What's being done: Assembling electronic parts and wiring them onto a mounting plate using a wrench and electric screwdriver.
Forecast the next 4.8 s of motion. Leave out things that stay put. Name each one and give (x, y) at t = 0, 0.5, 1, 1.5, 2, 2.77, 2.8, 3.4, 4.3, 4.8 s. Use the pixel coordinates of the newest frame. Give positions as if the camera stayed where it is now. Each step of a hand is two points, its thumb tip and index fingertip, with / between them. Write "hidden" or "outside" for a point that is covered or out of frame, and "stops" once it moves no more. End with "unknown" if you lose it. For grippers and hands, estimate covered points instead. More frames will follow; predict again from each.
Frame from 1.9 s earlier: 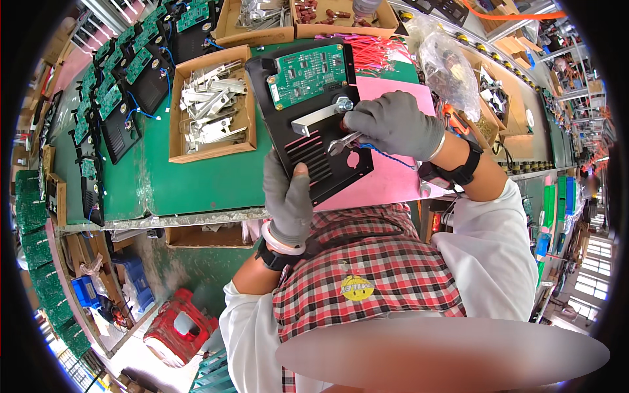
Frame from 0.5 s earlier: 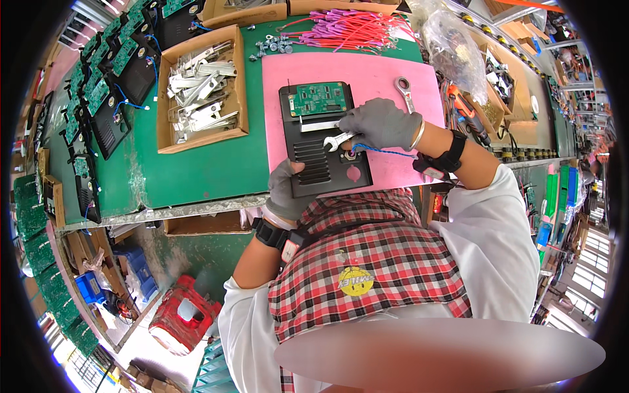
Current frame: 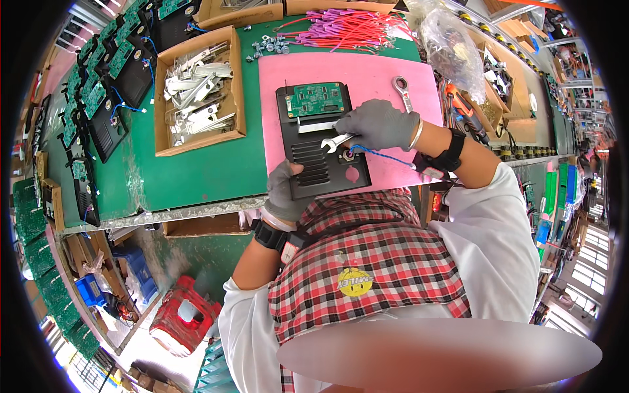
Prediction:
small open-end wrench: (350, 137) (367, 115) (366, 118) (375, 140) (376, 121) (385, 122) (385, 113) (370, 118) (377, 141) (384, 123)
left hand: (297, 166)/(318, 149) (303, 166)/(321, 151) (309, 166)/(316, 141) stops
right hand: (348, 146)/(345, 133) (365, 128)/(365, 116) (368, 121)/(371, 116) (362, 142)/(377, 153) (374, 126)/(380, 117) (376, 127)/(385, 130) (380, 119)/(386, 115) (373, 121)/(372, 119) (369, 142)/(380, 141) (380, 126)/(386, 118)

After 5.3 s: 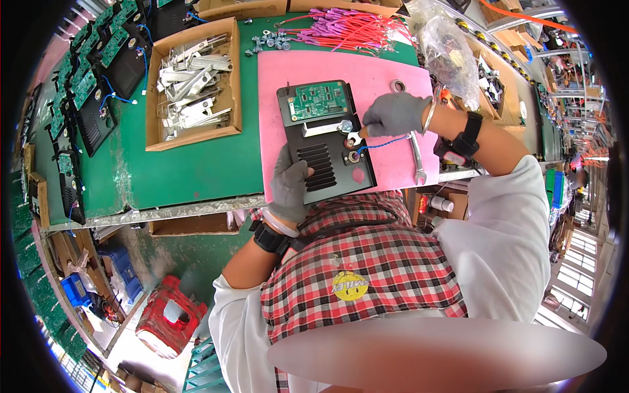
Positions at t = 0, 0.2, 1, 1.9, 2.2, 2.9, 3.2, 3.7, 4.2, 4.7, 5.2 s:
small open-end wrench: (371, 129) (375, 142) (369, 129) (372, 138) (416, 107) (390, 127) (392, 122) (368, 118) (343, 145) stops
left hand: (307, 169)/(311, 140) (306, 169)/(308, 140) (305, 168)/(309, 138) (300, 168)/(304, 140) (279, 148)/(269, 129) (350, 31)/(341, 28) (370, 19)/(363, 11) (299, 154)/(305, 149) (300, 159)/(307, 153) stops
right hand: (369, 134)/(372, 129) (368, 144)/(376, 146) (367, 133)/(369, 129) (369, 140)/(380, 132) (405, 111)/(405, 106) (393, 130)/(391, 124) (392, 128)/(391, 120) (375, 126)/(368, 120) (348, 154)/(342, 142) (347, 150)/(348, 140) (349, 150)/(347, 142)

